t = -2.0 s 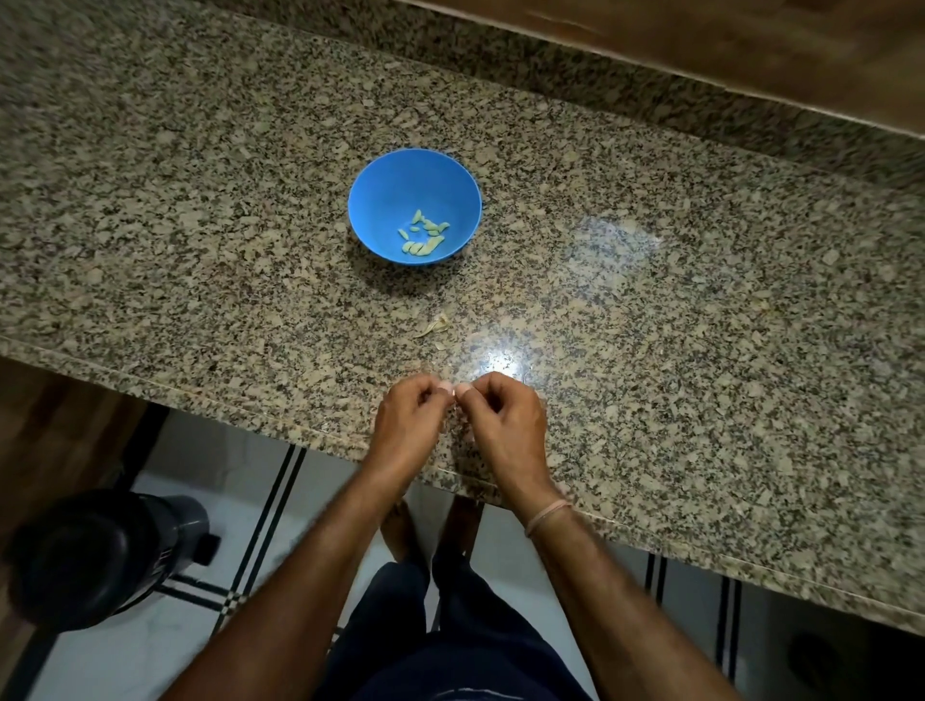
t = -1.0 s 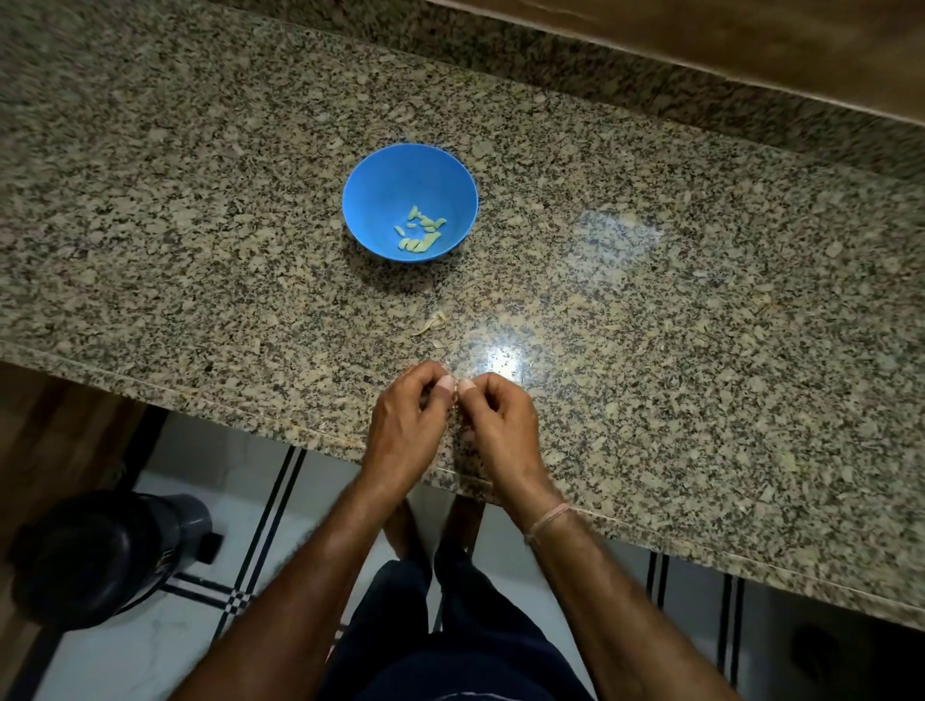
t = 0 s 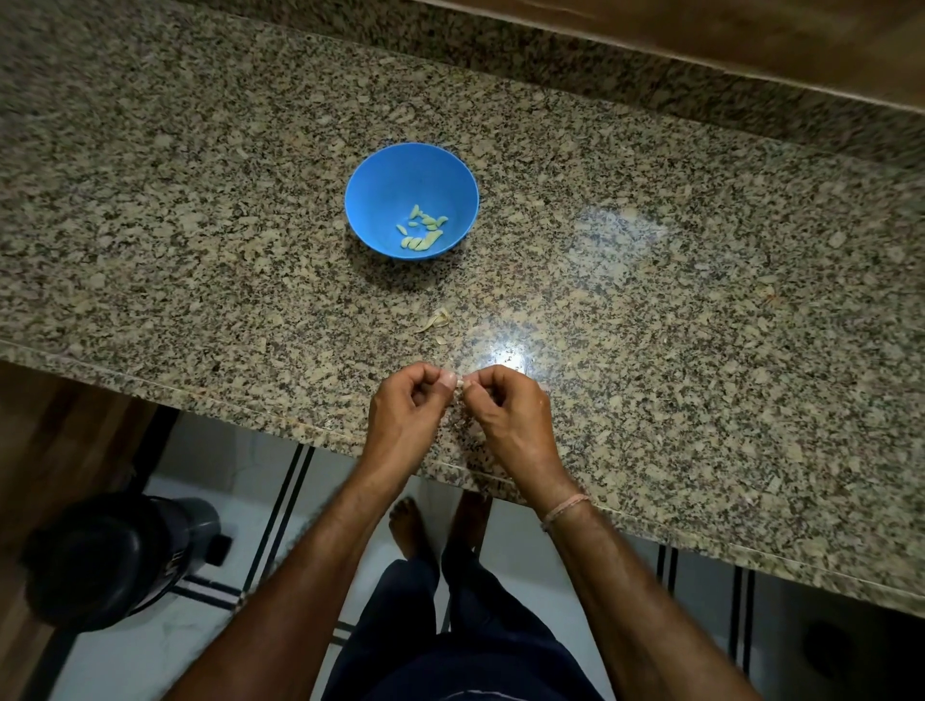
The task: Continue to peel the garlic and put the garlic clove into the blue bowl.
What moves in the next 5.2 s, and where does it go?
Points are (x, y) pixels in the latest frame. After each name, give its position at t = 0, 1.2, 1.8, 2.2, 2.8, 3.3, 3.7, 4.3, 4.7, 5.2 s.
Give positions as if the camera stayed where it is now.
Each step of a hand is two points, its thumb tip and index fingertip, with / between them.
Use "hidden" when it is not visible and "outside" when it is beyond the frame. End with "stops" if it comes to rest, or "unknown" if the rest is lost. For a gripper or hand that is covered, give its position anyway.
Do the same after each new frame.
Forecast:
small garlic clove: (458, 380) (469, 377) (463, 377) (461, 372) (454, 379) (459, 375) (474, 369) (477, 377) (473, 376) (448, 368)
left hand: (449, 370)/(455, 386) (465, 388)/(462, 376) (460, 388)/(460, 374) (456, 381)/(457, 369) (455, 374)/(439, 359) (459, 371)/(449, 361) (467, 365)/(468, 361) (466, 377)/(473, 380) (466, 373)/(467, 368) (444, 362)/(447, 371)
right hand: (466, 379)/(467, 390) (475, 374)/(474, 381) (469, 375)/(474, 380) (469, 373)/(467, 365) (461, 380)/(460, 375) (469, 379)/(463, 375) (480, 374)/(481, 371) (486, 382)/(485, 371) (477, 381)/(478, 375) (481, 379)/(474, 371)

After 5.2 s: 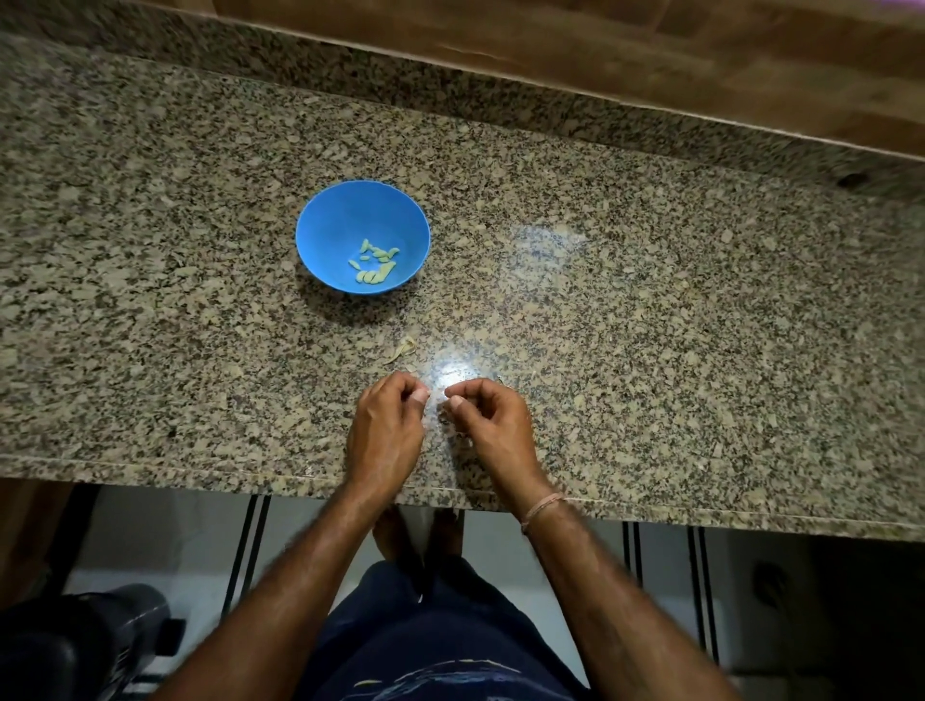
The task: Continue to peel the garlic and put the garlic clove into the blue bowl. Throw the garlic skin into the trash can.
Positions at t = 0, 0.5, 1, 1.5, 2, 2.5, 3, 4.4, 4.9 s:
small garlic clove: (425, 393) (395, 401) hidden hidden hidden hidden hidden hidden hidden
garlic skin scraps: hidden hidden (461, 395) (433, 383) (421, 394) (392, 398) (56, 678) (15, 696) hidden
left hand: (420, 388)/(424, 396) (397, 406)/(390, 393) (466, 405)/(453, 387) (384, 408)/(389, 408) (389, 421)/(390, 421) (355, 435)/(353, 442) outside outside outside
right hand: (458, 400)/(450, 392) (478, 401)/(477, 381) (503, 396)/(495, 374) (441, 382)/(428, 363) (425, 399)/(425, 391) (393, 396)/(392, 410) (74, 680)/outside (15, 698)/(22, 695) outside

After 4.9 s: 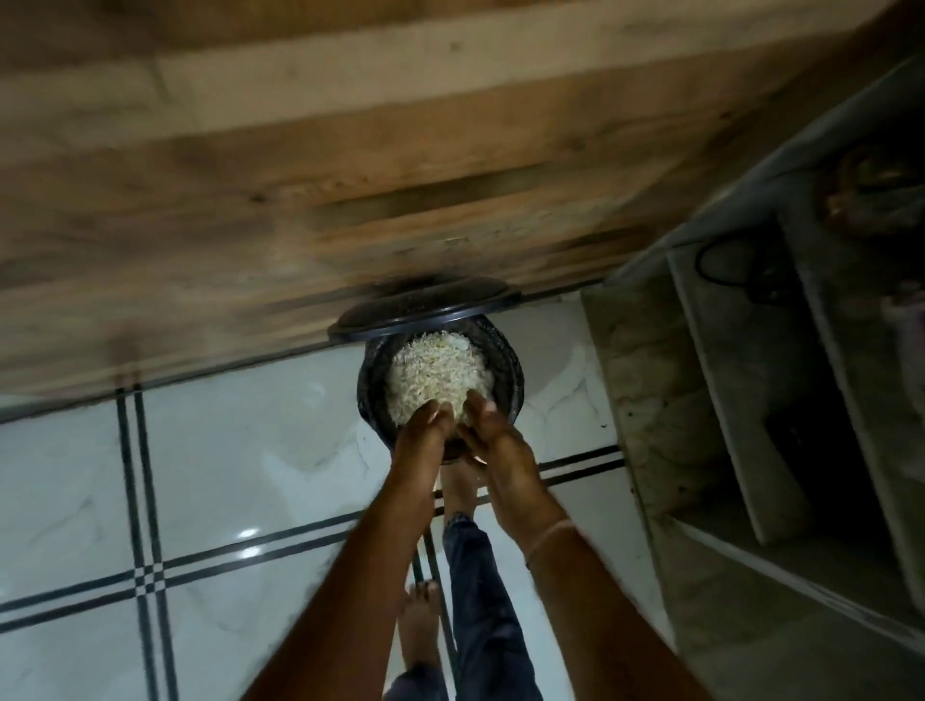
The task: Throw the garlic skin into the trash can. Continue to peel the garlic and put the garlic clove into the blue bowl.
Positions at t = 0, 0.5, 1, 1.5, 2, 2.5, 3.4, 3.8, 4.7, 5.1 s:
left hand: (448, 406)/(453, 408) outside outside outside outside outside unknown
right hand: (478, 417)/(463, 410) outside unknown

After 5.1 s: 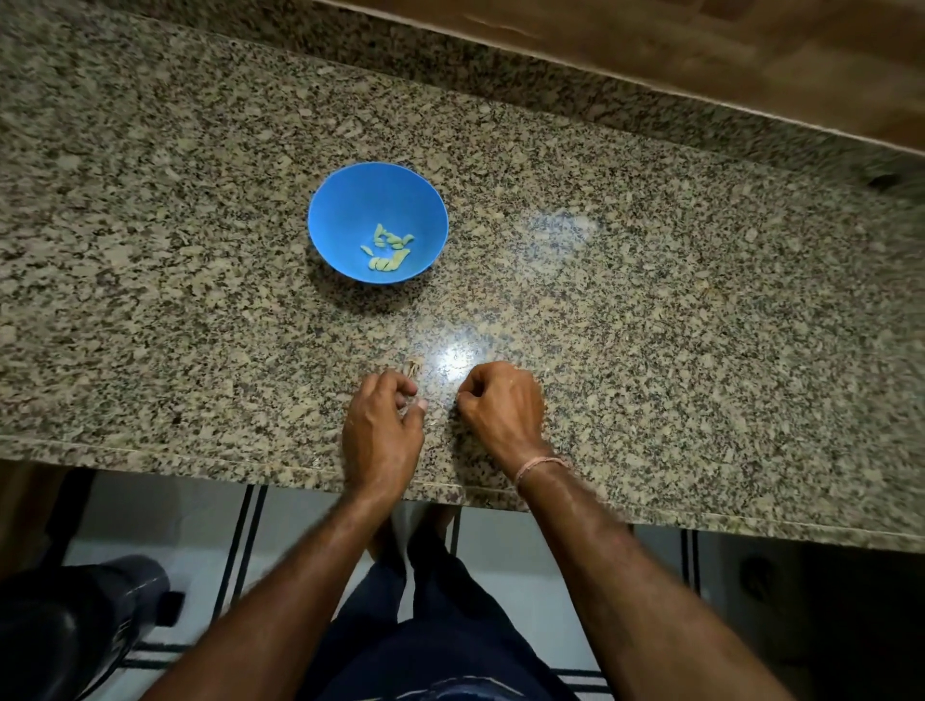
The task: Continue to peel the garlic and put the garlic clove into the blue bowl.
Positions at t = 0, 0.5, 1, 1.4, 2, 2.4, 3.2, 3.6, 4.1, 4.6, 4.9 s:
slender garlic clove: (460, 396) (451, 400) (463, 399) (467, 385) (477, 377) (468, 378) (469, 368) (465, 364) stops
left hand: (422, 400)/(415, 390) (439, 394)/(440, 397) (460, 398)/(457, 396) (457, 386)/(458, 392) (471, 376)/(474, 380) (460, 372)/(467, 392) (465, 363)/(474, 381) (463, 359)/(473, 379) (459, 351)/(464, 381) (465, 347)/(465, 357) (461, 356)/(460, 351)
right hand: (474, 390)/(463, 396) (457, 400)/(460, 401) (466, 401)/(466, 397) (473, 385)/(476, 394) (480, 377)/(485, 386) (476, 380)/(483, 389) (480, 366)/(487, 391) (474, 362)/(479, 387) (473, 359)/(476, 384) (477, 359)/(477, 367) (483, 359)/(480, 360)

